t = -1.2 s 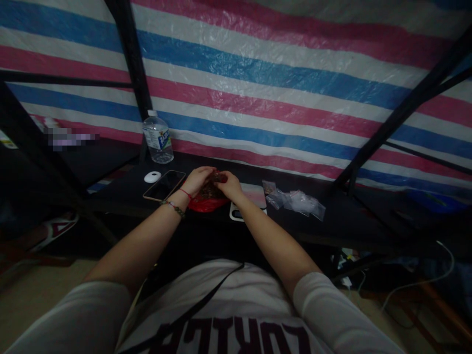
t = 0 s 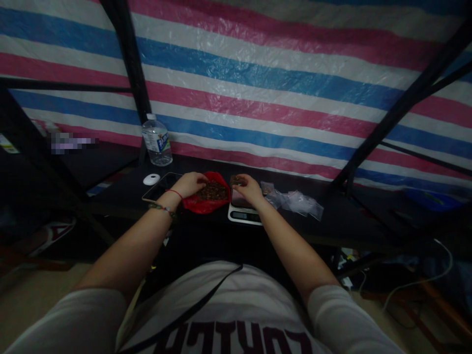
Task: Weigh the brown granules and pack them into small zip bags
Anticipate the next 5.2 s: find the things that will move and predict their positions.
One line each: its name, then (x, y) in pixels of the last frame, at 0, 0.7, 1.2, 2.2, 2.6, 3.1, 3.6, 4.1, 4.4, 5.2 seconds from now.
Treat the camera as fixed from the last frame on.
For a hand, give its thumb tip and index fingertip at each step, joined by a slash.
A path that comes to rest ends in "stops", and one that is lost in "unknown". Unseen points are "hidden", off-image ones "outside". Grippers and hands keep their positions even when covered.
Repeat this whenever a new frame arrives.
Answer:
small clear measuring cup: (237, 181) (258, 194) (255, 196) (255, 196) (255, 196) (255, 196) (255, 196) (252, 190) (241, 188) (210, 183)
small clear zip bag: hidden hidden (280, 199) (277, 197) (263, 185) (245, 197) (289, 165) (289, 172) (288, 173) (279, 176)
left hand: (205, 184)/(207, 183) (198, 198)/(203, 198) (213, 203)/(216, 197) (214, 196)/(209, 201) (232, 195)/(233, 178) (239, 203)/(241, 189) (241, 188)/(243, 186) (253, 189)/(255, 186) (214, 174)/(217, 177) (210, 189)/(210, 183)
right hand: (233, 187)/(235, 177) (255, 198)/(259, 185) (276, 200)/(278, 193) (278, 199)/(276, 201) (273, 190)/(273, 184) (255, 206)/(249, 200) (295, 178)/(298, 164) (289, 187)/(289, 175) (288, 187)/(287, 176) (283, 189)/(279, 179)

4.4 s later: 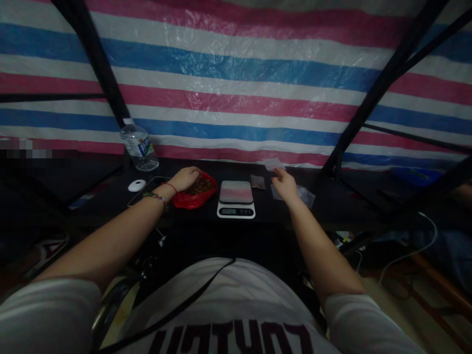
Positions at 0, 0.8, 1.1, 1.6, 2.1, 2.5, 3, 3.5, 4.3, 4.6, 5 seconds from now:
small clear measuring cup: (229, 184) (196, 182) (194, 182) (193, 178) (220, 177) (231, 185) (233, 190) stops
small clear zip bag: (274, 164) (265, 168) (265, 168) (265, 169) (264, 170) (264, 172) (266, 170) (267, 172) (264, 177) (265, 176) (253, 169)
left hand: (199, 173)/(204, 176) (196, 188)/(196, 182) (195, 188)/(200, 185) (199, 183)/(197, 177) (230, 183)/(227, 175) (236, 191)/(237, 182) (217, 176)/(217, 167) (203, 190)/(199, 185) (195, 192)/(198, 191) (195, 184)/(199, 182) (208, 177)/(211, 160)
right hand: (274, 178)/(273, 167) (269, 181)/(266, 171) (270, 181)/(267, 171) (270, 181)/(266, 172) (271, 180)/(265, 173) (271, 180)/(265, 176) (273, 176)/(267, 175) (270, 178)/(270, 178) (266, 185)/(264, 180) (270, 183)/(267, 178) (259, 176)/(260, 166)

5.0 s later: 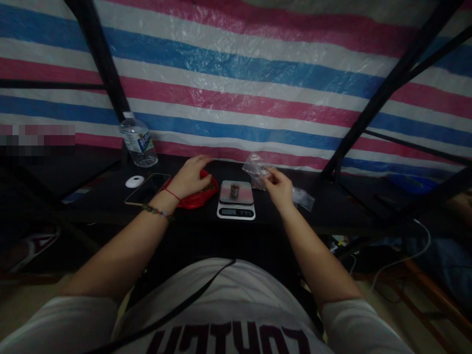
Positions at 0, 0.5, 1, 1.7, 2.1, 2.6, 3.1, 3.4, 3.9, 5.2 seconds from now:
small clear measuring cup: (235, 191) (235, 191) (235, 191) (238, 187) (232, 192) (230, 184) (208, 181) (201, 184) (199, 183) (199, 187)
small clear zip bag: (256, 170) (223, 205) (211, 186) (219, 196) (223, 199) (195, 179) (187, 183) stops
left hand: (210, 176)/(214, 159) (228, 220)/(233, 192) (220, 195)/(216, 180) (227, 205)/(223, 195) (232, 208)/(227, 195) (204, 180)/(200, 175) (195, 189)/(189, 183) (195, 190)/(190, 184) (192, 186)/(189, 181) (193, 192)/(187, 189)
right hand: (261, 178)/(263, 168) (224, 211)/(220, 201) (236, 184)/(237, 172) (231, 196)/(233, 179) (227, 198)/(223, 189) (227, 193)/(224, 175) (212, 184)/(208, 183) (203, 190)/(199, 188) (199, 192)/(193, 186) (201, 193)/(195, 193)

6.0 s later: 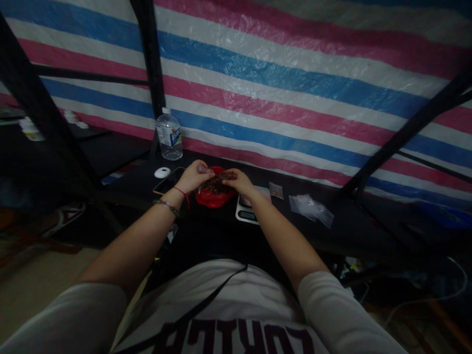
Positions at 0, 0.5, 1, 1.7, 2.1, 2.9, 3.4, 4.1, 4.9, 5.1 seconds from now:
small clear measuring cup: (227, 177) (239, 181) (259, 195) (262, 194) (262, 194) (262, 194) (261, 191) (256, 194) (264, 190) (265, 189)
small clear zip bag: (204, 169) (209, 173) (228, 185) (251, 210) (257, 198) (248, 209) (240, 196) (242, 199) (227, 197) (229, 200)
left hand: (214, 174)/(208, 170) (220, 179)/(213, 171) (239, 193)/(231, 182) (257, 224)/(259, 198) (247, 204)/(244, 196) (259, 222)/(257, 206) (250, 202)/(244, 195) (252, 209)/(247, 195) (229, 178)/(243, 182) (231, 182)/(245, 186)
right hand: (222, 185)/(222, 175) (234, 188)/(235, 180) (258, 196)/(261, 188) (255, 215)/(251, 220) (266, 201)/(259, 198) (254, 209)/(249, 214) (256, 194)/(256, 188) (249, 203)/(250, 190) unknown

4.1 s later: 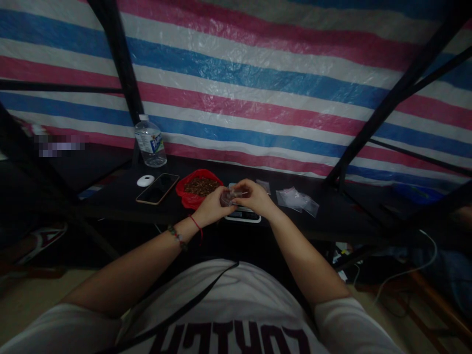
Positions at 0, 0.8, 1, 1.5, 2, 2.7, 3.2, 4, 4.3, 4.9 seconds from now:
small clear measuring cup: (238, 192) (249, 187) (251, 186) (248, 190) hidden hidden hidden hidden hidden hidden
small clear zip bag: (226, 199) (211, 198) (213, 200) (220, 208) (235, 208) (239, 202) (240, 199) (243, 202) (240, 204) (239, 208)
left hand: (237, 207)/(232, 194) (210, 179)/(226, 181) (214, 183)/(228, 185) (223, 192)/(235, 197) (240, 207)/(243, 210) (240, 211)/(241, 203) (239, 208)/(239, 201) (238, 202)/(237, 199) (232, 195)/(230, 195) (235, 198)/(234, 199)

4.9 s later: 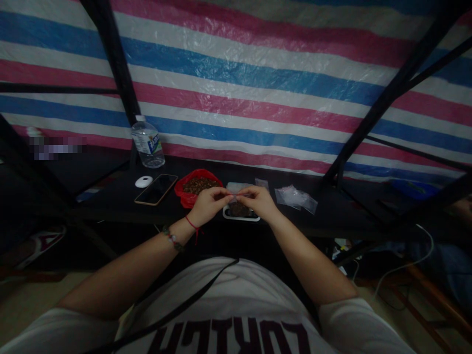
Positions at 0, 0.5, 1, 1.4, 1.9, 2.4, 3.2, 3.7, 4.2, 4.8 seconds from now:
small clear measuring cup: hidden hidden hidden hidden (244, 193) (246, 193) (241, 187) (213, 184) (215, 183) (201, 184)
small clear zip bag: (237, 206) (237, 206) (236, 203) (237, 190) (270, 186) stops
left hand: (233, 197)/(232, 198) (232, 197)/(231, 199) (229, 194)/(226, 196) (224, 188)/(222, 185) (201, 187)/(203, 186) (220, 186)/(209, 180) (213, 178)/(208, 178) (201, 166)/(203, 170) (207, 176)/(207, 176) (181, 163)/(186, 167)
right hand: (235, 198)/(236, 197) (235, 198)/(235, 199) (239, 193)/(240, 197) (239, 198)/(239, 190) (272, 180)/(276, 180) (244, 191)/(244, 182) (239, 191)/(238, 178) (210, 189)/(209, 179) (212, 188)/(213, 181) (195, 188)/(197, 182)

